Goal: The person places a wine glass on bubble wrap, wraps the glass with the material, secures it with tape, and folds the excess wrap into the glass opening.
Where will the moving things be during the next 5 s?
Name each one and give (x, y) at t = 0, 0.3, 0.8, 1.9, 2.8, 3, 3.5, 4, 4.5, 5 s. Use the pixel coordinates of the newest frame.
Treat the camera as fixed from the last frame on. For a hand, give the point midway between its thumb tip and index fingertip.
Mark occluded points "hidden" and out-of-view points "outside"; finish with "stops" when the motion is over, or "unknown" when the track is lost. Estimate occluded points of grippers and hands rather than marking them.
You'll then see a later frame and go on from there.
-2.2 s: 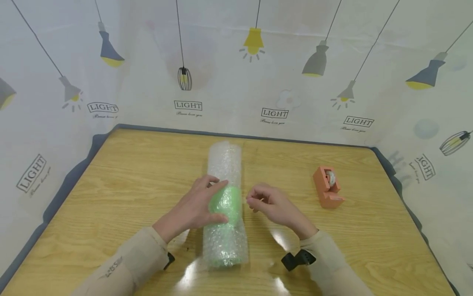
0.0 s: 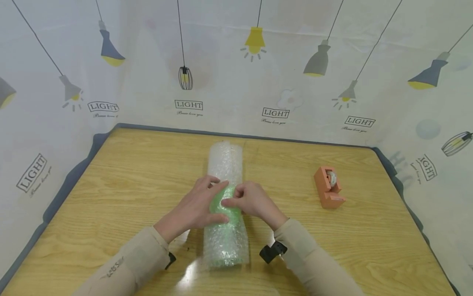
left hand: (230, 197) (229, 197) (228, 197) (226, 197) (227, 197) (227, 197) (227, 197) (228, 190) (220, 184) (222, 193)

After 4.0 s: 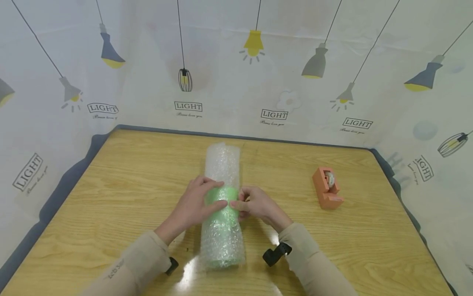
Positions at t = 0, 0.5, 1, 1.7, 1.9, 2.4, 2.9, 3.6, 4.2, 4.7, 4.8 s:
green wine glass in bubble wrap: (222, 206) (222, 207) (223, 206) (223, 204) (225, 202) (228, 191) (233, 182) (237, 174) stops
left hand: (227, 191) (219, 185) (221, 193) (225, 192) (225, 188) (229, 177) (230, 173) (232, 170) (231, 176) (232, 171) (232, 172)
right hand: (237, 202) (237, 202) (235, 199) (236, 199) (237, 195) (242, 184) (246, 176) (250, 175) (249, 176) (243, 173) (244, 173)

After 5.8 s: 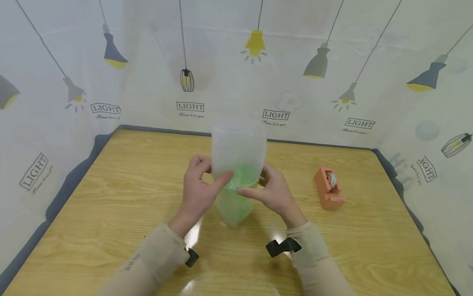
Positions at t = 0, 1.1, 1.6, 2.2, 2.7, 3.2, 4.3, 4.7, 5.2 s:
green wine glass in bubble wrap: (237, 179) (238, 181) (239, 182) (238, 183) (237, 184) (235, 188) stops
left hand: (228, 173) (227, 171) (233, 178) (231, 184) (232, 184) (231, 186) (234, 189) (234, 190) (234, 183)
right hand: (242, 174) (241, 174) (242, 175) (243, 174) (257, 169) (250, 175) (249, 167) stops

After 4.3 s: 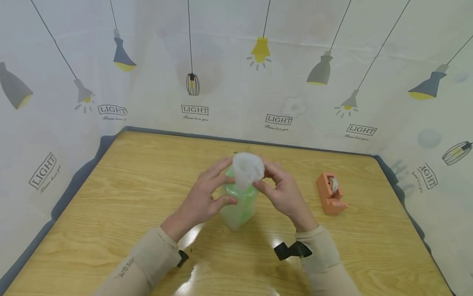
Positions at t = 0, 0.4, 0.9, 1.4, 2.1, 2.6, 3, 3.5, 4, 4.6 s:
left hand: (237, 191) (237, 192) (238, 185) (239, 181) (241, 183) (241, 183) (243, 184) (239, 185) (241, 183) (244, 184)
right hand: (253, 170) (252, 172) (253, 169) (252, 173) (253, 174) (251, 174) (252, 179) stops

